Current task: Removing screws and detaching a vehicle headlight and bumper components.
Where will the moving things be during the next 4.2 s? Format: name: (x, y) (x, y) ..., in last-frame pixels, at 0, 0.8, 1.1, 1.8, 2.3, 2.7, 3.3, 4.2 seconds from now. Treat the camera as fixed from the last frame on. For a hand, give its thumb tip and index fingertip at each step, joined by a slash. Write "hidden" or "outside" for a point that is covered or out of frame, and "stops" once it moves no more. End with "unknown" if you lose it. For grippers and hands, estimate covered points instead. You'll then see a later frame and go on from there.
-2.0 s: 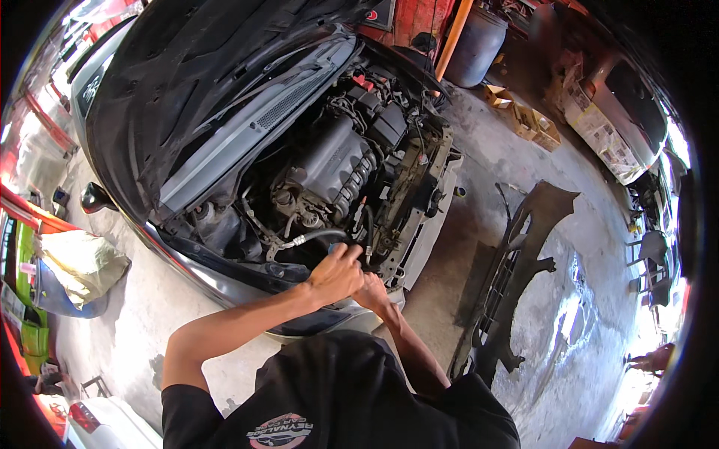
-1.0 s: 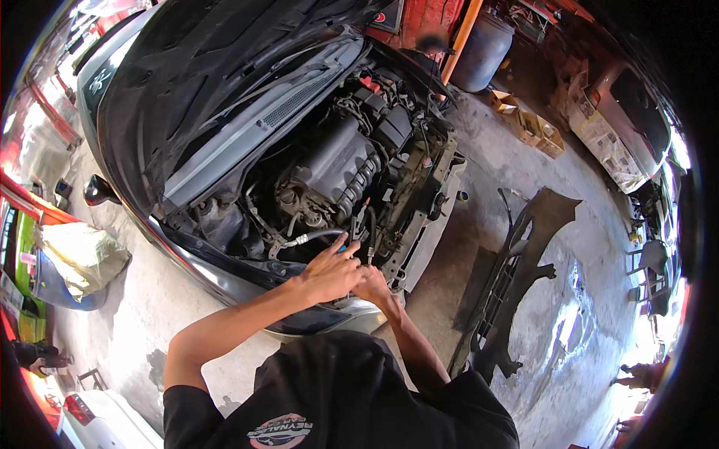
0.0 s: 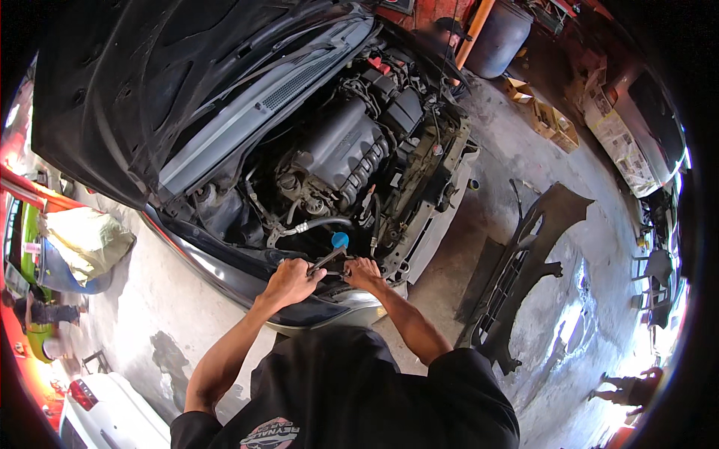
metal T-handle socket wrench: (327, 268) (295, 272) (250, 306) (269, 404) (290, 397) (318, 399) (329, 400) (299, 360)
left hand: (325, 272)/(309, 278) (273, 262)/(259, 276) (202, 278)/(192, 277) (231, 421)/(248, 425) (289, 432)/(298, 424) (330, 426)/(334, 412) (342, 418)/(344, 409) (310, 371)/(315, 369)
right hand: (346, 279)/(349, 268) (340, 287)/(341, 273) (345, 323)/(348, 319) (379, 319)/(379, 325) (397, 301)/(394, 307) (398, 298)/(395, 304) (393, 306)/(388, 310) (342, 314)/(343, 311)

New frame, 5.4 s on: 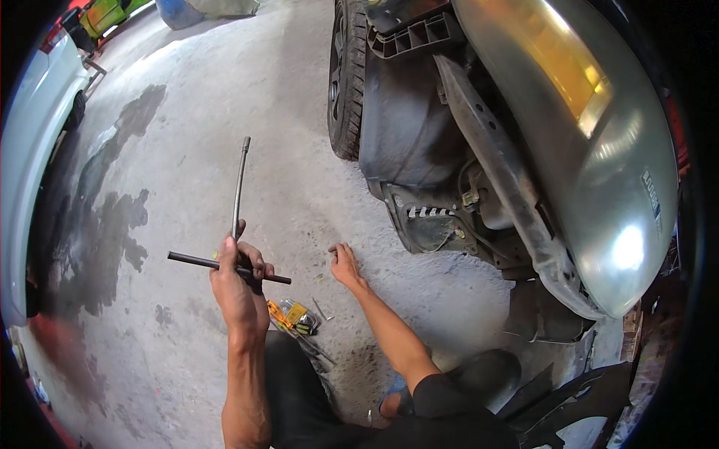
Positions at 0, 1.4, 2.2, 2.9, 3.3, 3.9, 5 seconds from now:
metal T-handle socket wrench: (238, 208) (320, 301) (342, 245) (327, 192) (317, 137) (313, 123) (285, 70)
left hand: (228, 239)/(245, 225) (287, 335)/(302, 326) (296, 296)/(310, 290) (264, 246)/(267, 239) (254, 174)/(256, 167) (246, 156)/(243, 148) (227, 79)/(214, 69)
right hand: (337, 257)/(334, 249) (612, 295)/(610, 243) (597, 310)/(592, 248) (588, 291)/(576, 222) (459, 124)/(477, 117) (436, 108)/(472, 108) (444, 121)/(460, 116)

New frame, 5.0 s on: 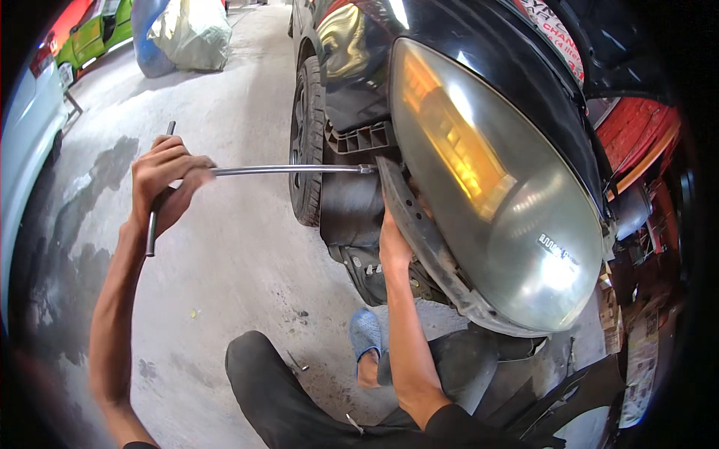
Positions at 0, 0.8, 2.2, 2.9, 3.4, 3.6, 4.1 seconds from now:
left hand: (213, 176)/(202, 166) (186, 133)/(174, 158) (158, 204)/(174, 172) (179, 123)/(166, 164) (154, 146)/(158, 139) (171, 181)/(176, 141) (166, 153)/(173, 129)
right hand: (388, 195)/(403, 188) (370, 205)/(377, 197) (383, 197)/(394, 188) (355, 201)/(369, 194) (294, 148)/(270, 147) (294, 149)/(269, 150) (296, 155)/(278, 154)

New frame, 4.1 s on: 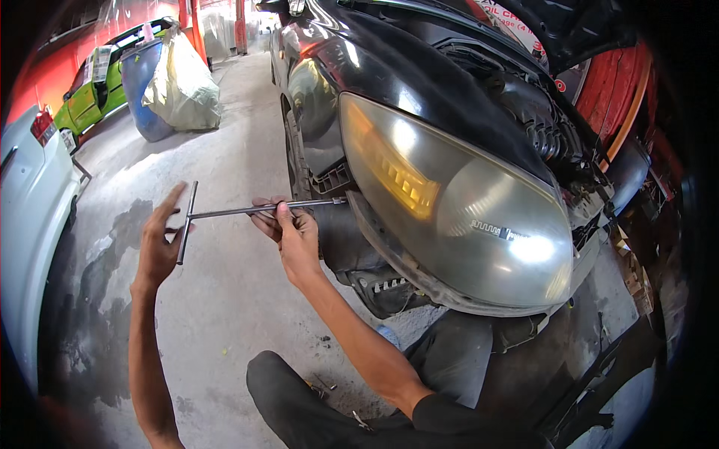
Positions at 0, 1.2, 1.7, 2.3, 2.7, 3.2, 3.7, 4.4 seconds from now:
metal T-handle socket wrench: (258, 209) (256, 212) (263, 209) (259, 213) (263, 216) (261, 218) (266, 223) (264, 224)
left hand: (181, 215)/(183, 195) (189, 216)/(196, 231) (193, 216)/(201, 244) (183, 214)/(184, 213) (181, 216)/(192, 224) (187, 215)/(195, 240) (190, 231)/(192, 222) (177, 208)/(188, 242)
right hand: (283, 202)/(268, 204) (299, 195)/(281, 207) (309, 194)/(290, 201) (316, 193)/(301, 203) (321, 193)/(304, 202) (332, 197)/(309, 200) (324, 199)/(309, 203) (312, 206)/(302, 207)

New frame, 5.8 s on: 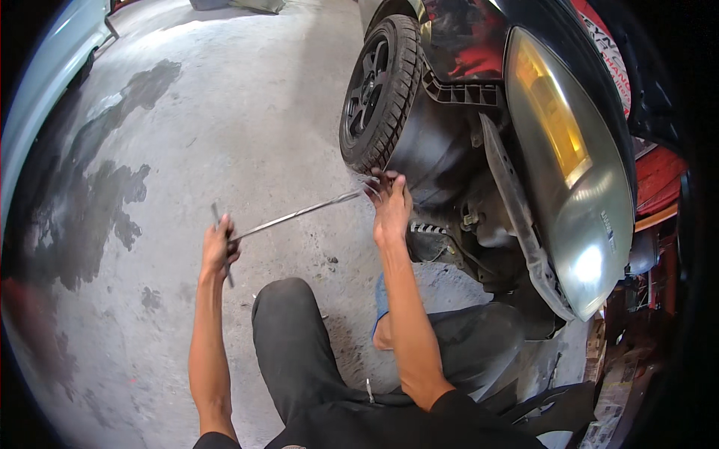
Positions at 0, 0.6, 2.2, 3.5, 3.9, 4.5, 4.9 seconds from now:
metal T-handle socket wrench: (286, 218) (241, 279) (257, 272) (310, 284) (273, 268) (249, 257) (250, 257)
small metal bolt: (366, 189) (363, 258) hidden hidden hidden hidden hidden
left hand: (223, 215)/(226, 232) (205, 292)/(212, 303) (216, 279)/(214, 282) (559, 305)/(574, 290) unknown
right hand: (397, 175)/(378, 173) (363, 256)/(358, 258) (523, 279)/(537, 210) (567, 348)/(576, 326) (563, 359)/(575, 353) (560, 338)/(578, 339) (537, 330)/(556, 335)

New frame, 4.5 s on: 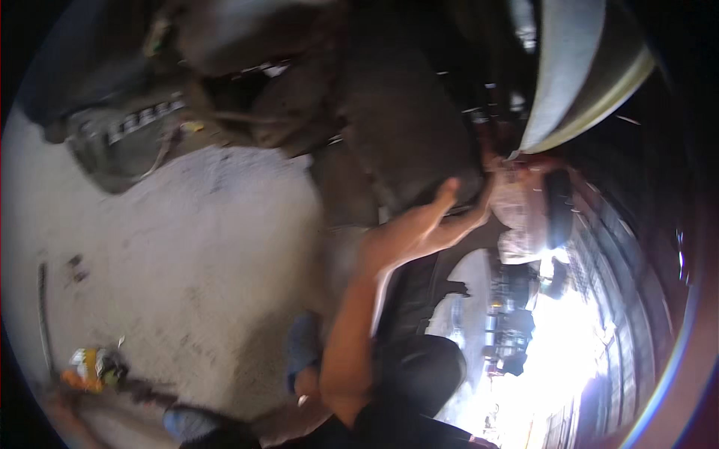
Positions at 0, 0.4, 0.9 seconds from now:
right hand: (504, 200)/(528, 189) (456, 201)/(490, 195) (511, 295)/(516, 284)

